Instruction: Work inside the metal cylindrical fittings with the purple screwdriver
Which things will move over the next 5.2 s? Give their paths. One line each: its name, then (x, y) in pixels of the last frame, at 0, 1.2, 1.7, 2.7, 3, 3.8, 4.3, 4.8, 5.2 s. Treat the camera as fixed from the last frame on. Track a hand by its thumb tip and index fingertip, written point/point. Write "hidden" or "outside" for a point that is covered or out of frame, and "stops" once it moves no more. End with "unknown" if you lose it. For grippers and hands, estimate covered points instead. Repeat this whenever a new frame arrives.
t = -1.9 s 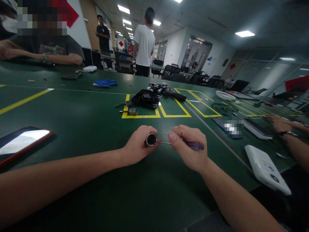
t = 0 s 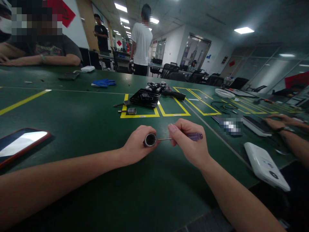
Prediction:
purple screwdriver: (184, 137) (182, 140) (179, 134) (169, 144) (173, 157) (179, 144) (183, 142) (176, 134) (173, 131)
right hand: (167, 126)/(173, 141) (166, 131)/(172, 146) (168, 122)/(171, 138) (149, 140)/(157, 150) (154, 151)/(163, 162) (161, 135)/(170, 149) (165, 131)/(173, 146) (165, 122)/(167, 138) (168, 118)/(170, 131)

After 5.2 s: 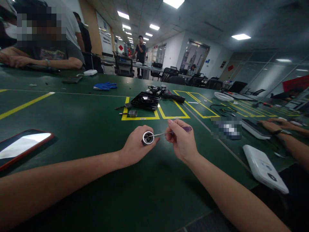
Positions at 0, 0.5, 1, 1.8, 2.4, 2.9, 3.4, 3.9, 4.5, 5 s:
purple screwdriver: (173, 132) (178, 134) (169, 128) (170, 118) (169, 125) (172, 125) (170, 126) (170, 125) (173, 126) (176, 129)
metal cylindrical fitting with long stem: (148, 138) (148, 138) (148, 139) (147, 142) (148, 143) (149, 142) (148, 142) (148, 143) (148, 142) (147, 146)
left hand: (157, 139)/(152, 137) (158, 139)/(153, 137) (158, 142)/(154, 137) (162, 145)/(157, 139) (161, 147)/(157, 141) (161, 147)/(156, 142) (161, 147)/(157, 141) (162, 146)/(157, 141) (162, 147)/(157, 140) (158, 147)/(155, 141)
right hand: (168, 120)/(169, 132) (171, 121)/(171, 135) (149, 123)/(161, 135) (149, 122)/(160, 123) (149, 130)/(158, 130) (150, 131)/(162, 130) (150, 132)/(160, 131) (150, 131)/(162, 130) (152, 134)/(163, 132) (155, 138)/(167, 136)

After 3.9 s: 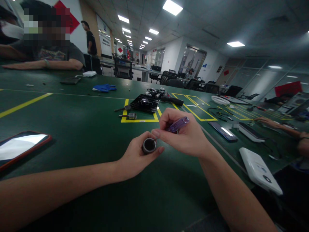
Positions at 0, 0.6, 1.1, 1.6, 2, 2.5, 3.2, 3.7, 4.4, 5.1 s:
purple screwdriver: (173, 128) (175, 130) (178, 132) (179, 135) (176, 134) (177, 136) (179, 140) (176, 147) (171, 177) (160, 182)
metal cylindrical fitting with long stem: (149, 146) (149, 145) (149, 148) (149, 146) (148, 145) (147, 143) (147, 142) (148, 143) (148, 146) (151, 152)
left hand: (163, 149)/(158, 144) (163, 149)/(158, 143) (160, 150)/(156, 144) (159, 146)/(154, 142) (158, 144)/(153, 142) (158, 143)/(153, 141) (158, 143)/(153, 141) (157, 145)/(153, 142) (160, 146)/(153, 145) (161, 151)/(155, 151)
right hand: (154, 134)/(165, 133) (155, 137)/(166, 136) (158, 141)/(170, 139) (158, 140)/(171, 140) (161, 137)/(170, 136) (162, 136)/(171, 136) (164, 136)/(172, 140) (160, 145)/(168, 148) (158, 171)/(160, 177) (154, 183)/(155, 202)

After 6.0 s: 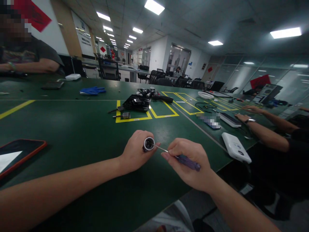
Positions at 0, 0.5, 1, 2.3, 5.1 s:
purple screwdriver: (180, 159) (178, 160) (176, 154) (165, 126) (164, 119)
metal cylindrical fitting with long stem: (149, 144) (149, 145) (149, 145) (146, 143) (110, 111)
metal cylindrical fitting with short stem: (126, 115) (126, 115) (126, 115) (126, 115) (131, 119)
left hand: (159, 142)/(152, 144) (159, 144)/(153, 144) (157, 145)/(153, 144) (157, 143)/(154, 139) (136, 124)/(133, 118)
right hand: (165, 156)/(172, 163) (165, 158)/(171, 165) (163, 153)/(171, 161) (149, 130)/(159, 132) (162, 115)/(160, 114)

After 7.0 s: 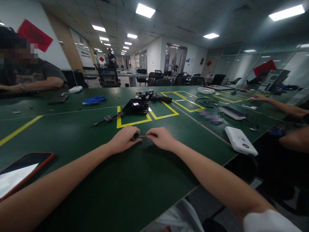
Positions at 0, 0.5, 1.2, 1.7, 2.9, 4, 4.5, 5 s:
purple screwdriver: (147, 136) (147, 136) (147, 136) (147, 137) (147, 137) (148, 137) (150, 128) (150, 126)
metal cylindrical fitting with short stem: (136, 136) (136, 136) (136, 136) (136, 137) (136, 138) (136, 138) (134, 135) (131, 141)
right hand: (148, 136)/(145, 138) (149, 137)/(145, 138) (149, 136)/(146, 138) (149, 137)/(145, 138) (149, 137)/(145, 139) (146, 138)/(145, 135) (144, 129)/(144, 131) (138, 125)/(143, 133)

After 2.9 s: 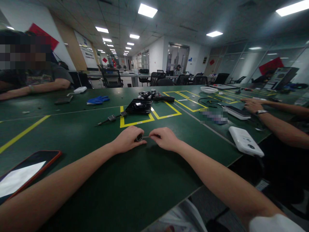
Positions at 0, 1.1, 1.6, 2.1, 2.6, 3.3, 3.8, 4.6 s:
purple screwdriver: (150, 137) (151, 137) (153, 128) (153, 125) (152, 134) (154, 134) (153, 134) (151, 134)
metal cylindrical fitting with short stem: (139, 137) (139, 137) (137, 135) (135, 140) (136, 142) (136, 141) (136, 143) (135, 145)
left hand: (146, 143)/(142, 137) (146, 143)/(143, 138) (145, 140)/(141, 133) (145, 143)/(139, 136) (145, 146)/(142, 141) (145, 146)/(141, 141) (146, 147)/(142, 141) (145, 149)/(141, 145)
right hand: (152, 137)/(148, 138) (149, 137)/(147, 134) (147, 129)/(147, 130) (142, 125)/(146, 132) (142, 135)/(145, 141) (143, 136)/(147, 142) (144, 134)/(148, 140) (146, 128)/(149, 136)

